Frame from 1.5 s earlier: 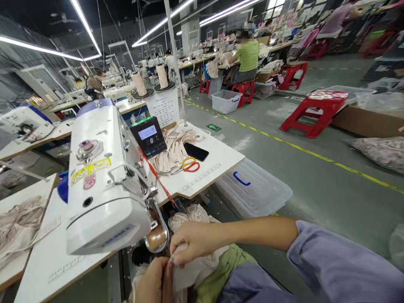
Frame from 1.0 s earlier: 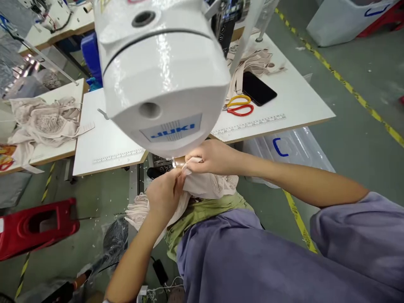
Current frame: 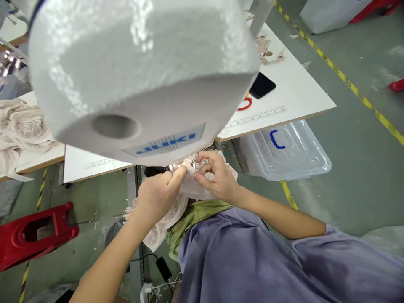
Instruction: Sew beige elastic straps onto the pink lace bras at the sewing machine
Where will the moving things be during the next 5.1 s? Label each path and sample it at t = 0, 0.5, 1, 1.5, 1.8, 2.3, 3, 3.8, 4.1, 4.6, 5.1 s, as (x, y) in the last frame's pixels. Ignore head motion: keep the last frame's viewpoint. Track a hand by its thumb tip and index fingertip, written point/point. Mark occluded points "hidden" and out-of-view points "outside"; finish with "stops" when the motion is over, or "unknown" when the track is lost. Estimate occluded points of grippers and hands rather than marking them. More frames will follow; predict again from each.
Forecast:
pink lace bra: (193, 183) (202, 175) (203, 172) (206, 171) (205, 172) (197, 174) (175, 220) (188, 204) (190, 203) (216, 192) (198, 200)
red and yellow scissors: (244, 104) (244, 104) (244, 104) (244, 104) (244, 104) (244, 104) (244, 104) (244, 104) (244, 104) (236, 95) (226, 193)
left hand: (168, 179)/(181, 168) (178, 173)/(184, 167) (175, 174)/(180, 166) (178, 173)/(181, 166) (179, 175)/(181, 170) (168, 176)/(168, 170) (159, 200)/(164, 203) (175, 193)/(180, 192) (178, 190)/(184, 193) (186, 186)/(189, 194) (180, 187)/(185, 186)
right hand: (195, 173)/(194, 154) (194, 154)/(183, 152) (192, 151)/(179, 147) (194, 149)/(182, 147) (194, 151)/(184, 146) (195, 156)/(195, 146) (167, 191)/(167, 191) (181, 192)/(174, 183) (184, 190)/(180, 188) (242, 100)/(232, 94) (236, 194)/(227, 182)

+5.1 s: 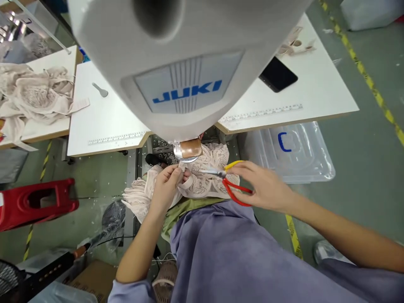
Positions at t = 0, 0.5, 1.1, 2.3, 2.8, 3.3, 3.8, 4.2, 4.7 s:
pink lace bra: (199, 183) (193, 183) (189, 184) (208, 188) (214, 162) (210, 154) (213, 153) (208, 154) (211, 153)
red and yellow scissors: (229, 178) (208, 177) (202, 179) (247, 85) stops
left hand: (183, 168)/(188, 168) (182, 172)/(186, 176) (181, 167)/(183, 173) (207, 177)/(201, 185) (195, 158)/(194, 153) (188, 153)/(189, 146) (187, 152)/(188, 146) (180, 154)/(181, 149) (186, 153)/(187, 148)
right hand: (237, 182)/(230, 170) (211, 183)/(204, 174) (204, 186)/(199, 173) (213, 195)/(199, 176) (205, 131)/(208, 129) (194, 121)/(191, 119) (194, 119)/(195, 120) (190, 121)/(192, 120) (196, 121)/(196, 121)

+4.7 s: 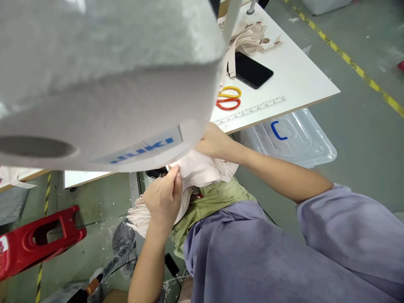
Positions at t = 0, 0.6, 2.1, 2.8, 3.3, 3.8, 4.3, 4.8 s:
pink lace bra: (201, 170) (206, 169) (204, 197) (248, 199) (243, 201) (212, 196) (215, 210) (214, 202)
beige elastic strap: hidden hidden hidden hidden hidden (222, 54) (211, 181) (214, 196)
left hand: (176, 175)/(177, 168) (181, 174)/(181, 168) (154, 193)/(160, 196) (243, 189)/(233, 195) (225, 192)/(217, 207) (195, 184)/(190, 199) (200, 196)/(194, 211) (202, 194)/(202, 192)
right hand: (180, 141)/(181, 140) (187, 138)/(189, 140) (247, 175)/(249, 176) (229, 164)/(228, 164) (205, 41)/(211, 47) (226, 36)/(215, 49) (218, 199)/(212, 198) (203, 181)/(195, 179)

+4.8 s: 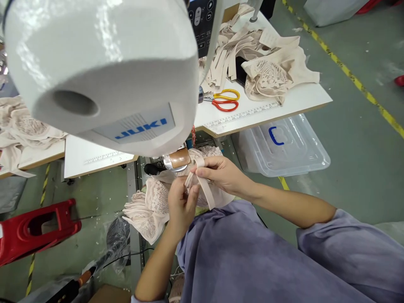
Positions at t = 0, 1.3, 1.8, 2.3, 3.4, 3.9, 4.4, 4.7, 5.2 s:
pink lace bra: (205, 192) (191, 178) (192, 179) (196, 176) (194, 166) (198, 164) (201, 162) (202, 163) (194, 165)
left hand: (195, 186)/(195, 184) (178, 162)/(183, 158) (177, 160)/(182, 156) (176, 164)/(181, 158) (173, 169)/(168, 158) (196, 170)/(185, 153) (191, 166)/(187, 149) (191, 167)/(187, 148) (170, 165)/(155, 154)

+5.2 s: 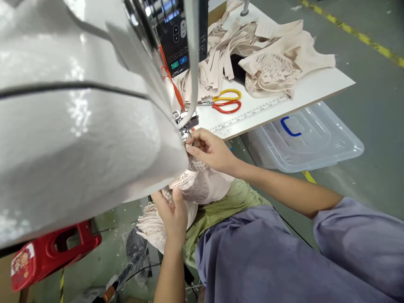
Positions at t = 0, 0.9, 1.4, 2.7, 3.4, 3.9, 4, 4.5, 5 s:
pink lace bra: (201, 185) (195, 190) (197, 191) (204, 197) (203, 198) (196, 196) (195, 196) (191, 200) (194, 200)
beige elastic strap: hidden (196, 172) (203, 227) (216, 215) (203, 183) (189, 206) (191, 204) (185, 204) (190, 205)
left hand: (175, 188)/(159, 176) (175, 192)/(162, 186) (198, 206)/(202, 217) (196, 212)/(199, 222) (209, 217)/(224, 200) (200, 207)/(205, 219) (204, 211)/(205, 222) (193, 205)/(197, 208) (202, 213)/(202, 209)
right hand: (188, 149)/(188, 147) (202, 187)/(199, 172) (225, 246)/(228, 244) (196, 209)/(194, 205) (209, 193)/(211, 192) (206, 210)/(205, 198) (207, 218)/(205, 209) (209, 207)/(203, 208) (206, 206)/(207, 209)

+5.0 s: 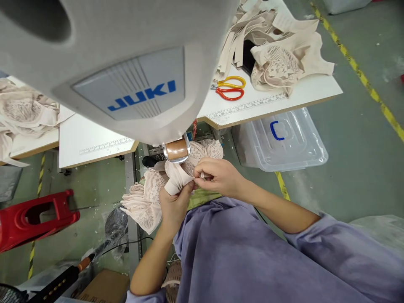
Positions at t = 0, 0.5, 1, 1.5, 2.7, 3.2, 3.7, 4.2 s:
pink lace bra: (186, 171) (189, 168) (190, 166) (196, 166) (190, 175) (176, 162) stops
beige elastic strap: (181, 175) (186, 172) (185, 171) (192, 170) (208, 196) (165, 152) stops
left hand: (193, 182)/(193, 179) (198, 180)/(197, 178) (194, 178)/(196, 174) (201, 177)/(202, 176) (152, 203)/(160, 163) (179, 178)/(177, 159) (181, 172)/(178, 149) (179, 172)/(181, 149)
right hand: (197, 177)/(198, 180) (201, 179)/(204, 183) (208, 176)/(208, 173) (208, 176)/(204, 172) (196, 170)/(189, 171) (182, 149)/(181, 150) (186, 143)/(181, 147) (194, 144)/(183, 147)

